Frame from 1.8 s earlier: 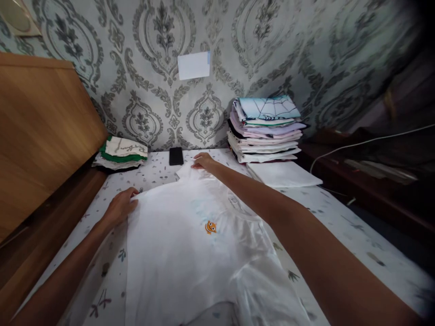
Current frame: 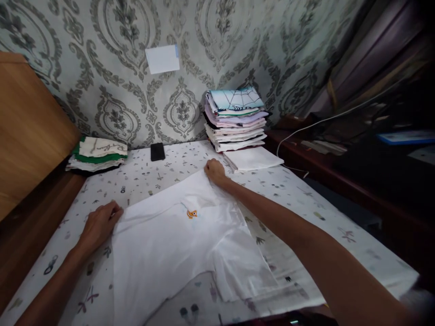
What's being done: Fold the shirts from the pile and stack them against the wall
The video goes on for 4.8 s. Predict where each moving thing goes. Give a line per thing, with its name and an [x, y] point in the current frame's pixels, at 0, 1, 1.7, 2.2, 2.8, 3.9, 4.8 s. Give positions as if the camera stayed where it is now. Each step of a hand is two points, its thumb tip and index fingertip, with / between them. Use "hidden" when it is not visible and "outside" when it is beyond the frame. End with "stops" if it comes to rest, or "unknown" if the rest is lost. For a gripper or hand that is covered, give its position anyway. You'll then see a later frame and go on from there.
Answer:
white T-shirt with small orange cartoon print: [182, 235] [184, 237] [183, 237] [182, 240] [186, 239] [180, 241] [180, 225]
left hand: [122, 210]/[118, 217] [102, 240]/[105, 237] [121, 235]/[118, 240] [147, 218]/[147, 202] [184, 211]/[185, 214] [139, 237]/[141, 214] [202, 191]/[193, 191]
right hand: [207, 167]/[205, 169] [191, 187]/[193, 175] [192, 186]/[193, 175] [186, 186]/[181, 180] [191, 189]/[186, 181] [243, 218]/[240, 216] [249, 211]/[239, 193]

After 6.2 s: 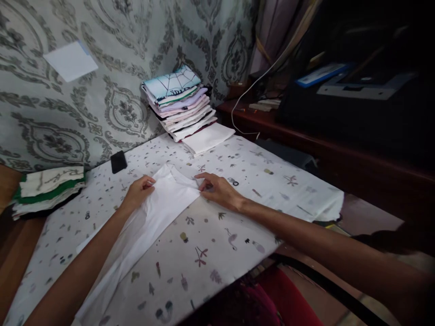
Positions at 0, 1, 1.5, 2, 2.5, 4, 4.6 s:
white T-shirt with small orange cartoon print: [148, 222] [151, 217] [137, 228] [137, 226] [135, 226] [143, 220] [144, 213]
left hand: [154, 188]/[155, 184] [158, 185]/[158, 182] [115, 241]/[117, 245] [83, 281]/[79, 285] [74, 274]/[77, 266] [86, 278]/[84, 270] [102, 251]/[105, 248]
right hand: [203, 193]/[193, 179] [203, 192]/[190, 186] [178, 203]/[171, 199] [154, 191]/[151, 188] [154, 185]/[152, 185] [196, 194]/[201, 194] [120, 238]/[117, 240]

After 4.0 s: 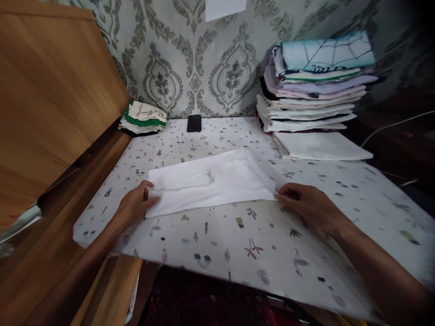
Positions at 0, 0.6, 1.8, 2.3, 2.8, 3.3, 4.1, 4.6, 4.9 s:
left hand: [156, 195]/[153, 188] [169, 184]/[170, 183] [151, 188]/[145, 167] [163, 180]/[162, 169] [155, 178]/[155, 179] [156, 194]/[151, 195] [161, 188]/[162, 186] [221, 163]/[220, 163] [222, 164]/[220, 166]
right hand: [273, 194]/[278, 198] [185, 184]/[181, 184] [162, 182]/[157, 184] [180, 167]/[175, 168] [179, 169]/[176, 166] [187, 190]/[180, 186] [253, 175]/[246, 166] [292, 164]/[285, 160] [274, 169]/[267, 165]

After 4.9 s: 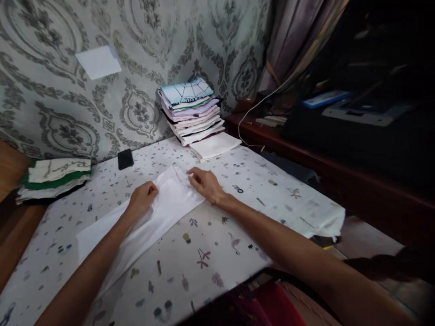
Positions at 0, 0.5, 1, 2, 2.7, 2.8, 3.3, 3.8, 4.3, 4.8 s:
white T-shirt with small orange cartoon print: [150, 217] [148, 215] [148, 217] [144, 218] [146, 215] [145, 217] [140, 217] [154, 208] [154, 205] [158, 206]
left hand: [156, 190]/[155, 193] [156, 186]/[156, 189] [164, 181]/[163, 183] [172, 193]/[175, 182] [87, 216]/[91, 216] [83, 224]/[85, 223] [79, 230]/[76, 230] [131, 191]/[127, 195] [133, 196]/[132, 197] [135, 192]/[137, 192]
right hand: [190, 178]/[186, 176] [190, 182]/[182, 180] [188, 187]/[184, 181] [172, 214]/[169, 193] [147, 253]/[138, 244] [121, 289]/[117, 279] [90, 288]/[84, 291] [151, 239]/[145, 235] [152, 235]/[148, 231] [155, 231]/[146, 225]

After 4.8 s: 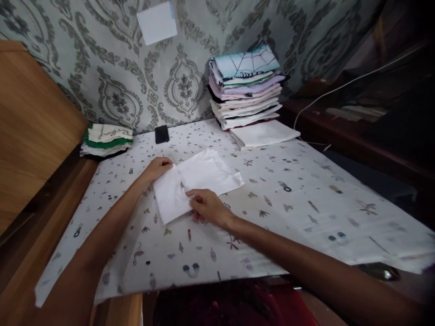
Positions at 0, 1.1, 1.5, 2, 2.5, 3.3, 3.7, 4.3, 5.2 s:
white T-shirt with small orange cartoon print: [192, 183] [194, 180] [197, 178] [195, 182] [194, 182] [221, 168] [218, 164] [216, 163] [218, 175]
left hand: [172, 166]/[173, 167] [180, 196]/[183, 195] [185, 208]/[191, 199] [155, 186]/[158, 181] [162, 191]/[158, 192] [225, 159]/[227, 159] [236, 191]/[231, 174] [221, 181]/[227, 179] [198, 164]/[203, 159]
right hand: [190, 204]/[181, 197] [187, 190]/[185, 192] [182, 180]/[174, 178] [174, 168]/[172, 162] [169, 180]/[166, 175] [228, 144]/[216, 150] [231, 143]/[219, 146] [215, 149]/[214, 143] [218, 157]/[212, 155]

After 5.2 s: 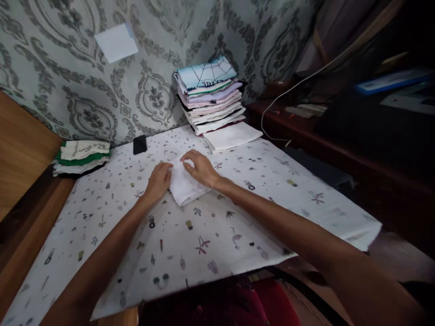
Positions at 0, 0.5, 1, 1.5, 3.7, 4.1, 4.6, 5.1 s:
white T-shirt with small orange cartoon print: [187, 181] [188, 178] [190, 183] [188, 181] [232, 134] stops
cream shirt with gray lettering: [85, 149] [85, 149] [85, 149] [85, 149] [88, 146] [88, 148] [113, 185] [156, 218]
left hand: [169, 172]/[174, 168] [161, 169]/[161, 172] [192, 168]/[196, 162] [164, 187]/[160, 187] [83, 152]/[84, 149] [68, 148]/[73, 148] [77, 145]/[77, 149] [149, 191]/[151, 168]
right hand: [185, 164]/[179, 163] [178, 205]/[179, 209] [188, 191]/[188, 193] [183, 163]/[176, 154] [201, 155]/[197, 150] [190, 173]/[186, 168] [172, 186]/[169, 177] [174, 200]/[173, 188]

